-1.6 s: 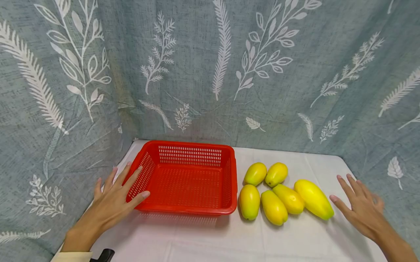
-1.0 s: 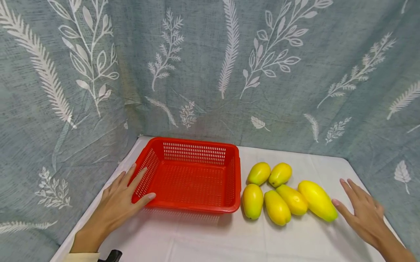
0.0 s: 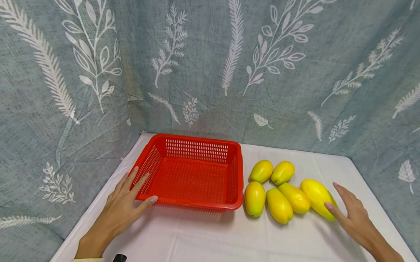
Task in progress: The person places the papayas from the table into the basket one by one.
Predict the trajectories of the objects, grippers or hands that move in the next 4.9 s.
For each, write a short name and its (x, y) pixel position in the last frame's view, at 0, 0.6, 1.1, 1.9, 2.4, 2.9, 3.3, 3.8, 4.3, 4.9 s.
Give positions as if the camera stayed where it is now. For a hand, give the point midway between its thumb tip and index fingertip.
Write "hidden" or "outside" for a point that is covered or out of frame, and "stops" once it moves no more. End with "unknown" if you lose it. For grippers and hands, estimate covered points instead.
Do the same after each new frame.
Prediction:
large yellow papaya: (319, 199) (319, 198) (317, 196) (324, 193) (311, 188) (286, 183) (260, 180) (228, 176) (194, 175) (162, 172)
right hand: (318, 190) (310, 189) (306, 188) (316, 185) (304, 180) (279, 176) (255, 173) (226, 170) (194, 168) (164, 167)

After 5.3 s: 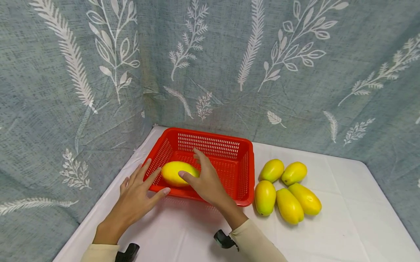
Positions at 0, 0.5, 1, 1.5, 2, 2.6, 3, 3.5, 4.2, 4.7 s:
large yellow papaya: (180, 173) (197, 160) stops
right hand: (179, 158) (183, 161) (193, 160) (220, 161) (248, 168) (274, 176) (293, 183) (313, 192) (313, 194) (305, 192)

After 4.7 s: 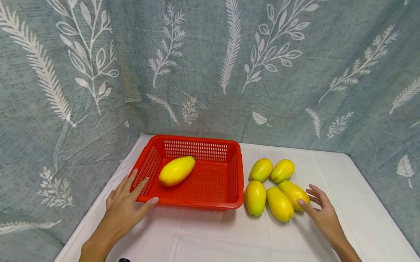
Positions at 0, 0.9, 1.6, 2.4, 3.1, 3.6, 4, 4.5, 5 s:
yellow-green papaya: (295, 196) (293, 194) (296, 194) (300, 190) (287, 187) (273, 186) (258, 185) (233, 185) (214, 184)
right hand: (293, 189) (283, 188) (286, 188) (291, 184) (279, 181) (264, 180) (249, 180) (226, 179) (207, 178)

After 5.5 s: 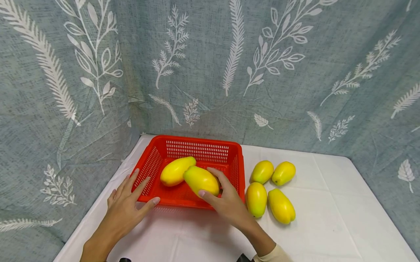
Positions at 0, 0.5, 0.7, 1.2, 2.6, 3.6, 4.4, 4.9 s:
yellow-green papaya: (201, 182) (188, 181) (186, 183) (183, 185) stops
right hand: (195, 177) (182, 177) (181, 177) (183, 177) (230, 177) (272, 186) (283, 191) (275, 190)

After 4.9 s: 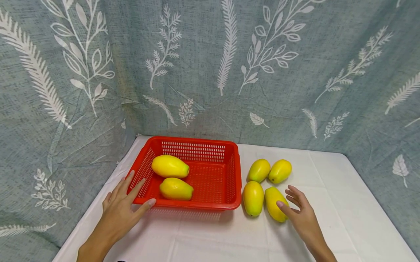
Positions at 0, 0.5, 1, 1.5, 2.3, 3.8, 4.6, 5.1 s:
yellow-green papaya: (277, 205) (277, 205) (277, 204) (278, 203) (286, 198) (243, 190) (216, 182) (209, 179)
right hand: (271, 189) (265, 192) (264, 195) (266, 194) (274, 188) (233, 182) (206, 175) (200, 173)

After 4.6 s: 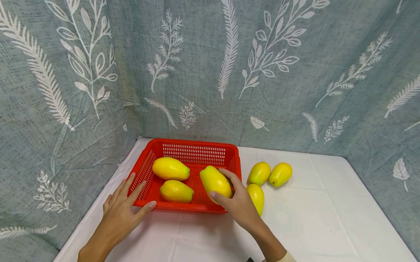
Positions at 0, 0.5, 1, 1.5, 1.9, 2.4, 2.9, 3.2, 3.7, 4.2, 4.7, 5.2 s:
right hand: (206, 177) (200, 175) (201, 176) (210, 176) (220, 178) (238, 182) (252, 189) (254, 189) (251, 188) (243, 190) (238, 194) (240, 194)

